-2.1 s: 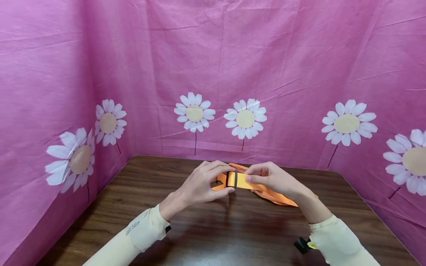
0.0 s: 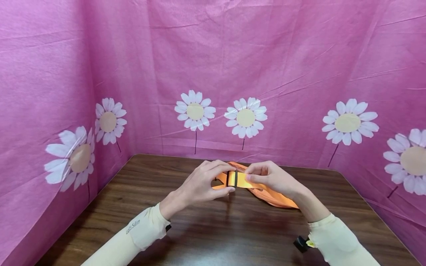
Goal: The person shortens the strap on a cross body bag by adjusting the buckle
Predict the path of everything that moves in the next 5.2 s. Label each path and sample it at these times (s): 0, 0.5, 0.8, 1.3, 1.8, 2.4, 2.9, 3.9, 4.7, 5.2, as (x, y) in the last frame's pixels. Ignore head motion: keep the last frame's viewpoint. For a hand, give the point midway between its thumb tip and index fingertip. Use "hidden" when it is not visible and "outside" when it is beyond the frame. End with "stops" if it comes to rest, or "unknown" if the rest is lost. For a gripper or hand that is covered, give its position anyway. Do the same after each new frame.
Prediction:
orange cross body bag: (261, 191) (261, 191) (261, 192) (262, 192) (262, 193) (261, 194) (259, 194) (255, 198) stops
left hand: (239, 182) (239, 182) (237, 179) (237, 179) (239, 182) (238, 180) (237, 180) (232, 174) (236, 185) (239, 186)

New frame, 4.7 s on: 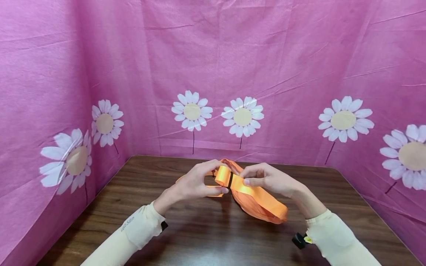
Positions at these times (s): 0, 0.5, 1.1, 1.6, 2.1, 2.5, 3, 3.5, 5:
left hand: (233, 184) (236, 185) (236, 188) (233, 182) (225, 175) (220, 170) (238, 174) (209, 146) (255, 154)
right hand: (246, 184) (240, 185) (240, 186) (243, 182) (253, 174) (258, 170) (261, 170) (283, 153) (267, 154)

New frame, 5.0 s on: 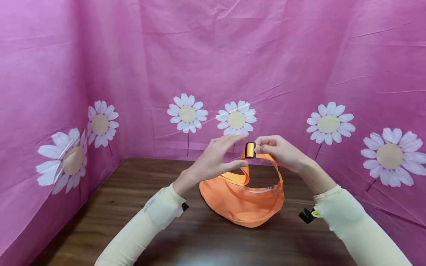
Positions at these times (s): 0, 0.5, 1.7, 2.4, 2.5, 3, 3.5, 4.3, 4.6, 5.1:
orange cross body bag: (243, 199) (243, 200) (243, 202) (242, 203) (242, 203) (239, 202) (239, 201) (236, 200) stops
left hand: (250, 153) (249, 164) (248, 167) (248, 169) (248, 171) (243, 164) (246, 166) (242, 161) (242, 162) (247, 168)
right hand: (260, 153) (255, 164) (258, 168) (255, 170) (254, 171) (257, 169) (255, 167) stops

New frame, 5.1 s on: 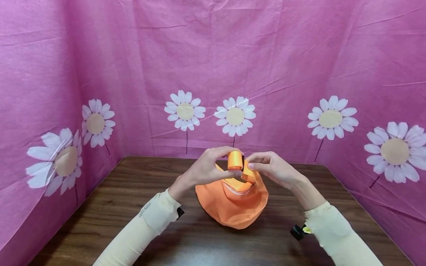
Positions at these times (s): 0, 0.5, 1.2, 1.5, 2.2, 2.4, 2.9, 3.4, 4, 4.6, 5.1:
orange cross body bag: (232, 202) (230, 197) (229, 198) (228, 198) (227, 197) (226, 197) (226, 198) (227, 198) (239, 194) (256, 196) (270, 197)
left hand: (245, 167) (239, 159) (243, 167) (244, 166) (242, 165) (243, 167) (244, 170) (245, 174) (235, 163) (239, 162) (239, 133)
right hand: (251, 168) (252, 168) (251, 170) (251, 169) (250, 171) (249, 170) (247, 170) (251, 169) (271, 153) (285, 147) (291, 130)

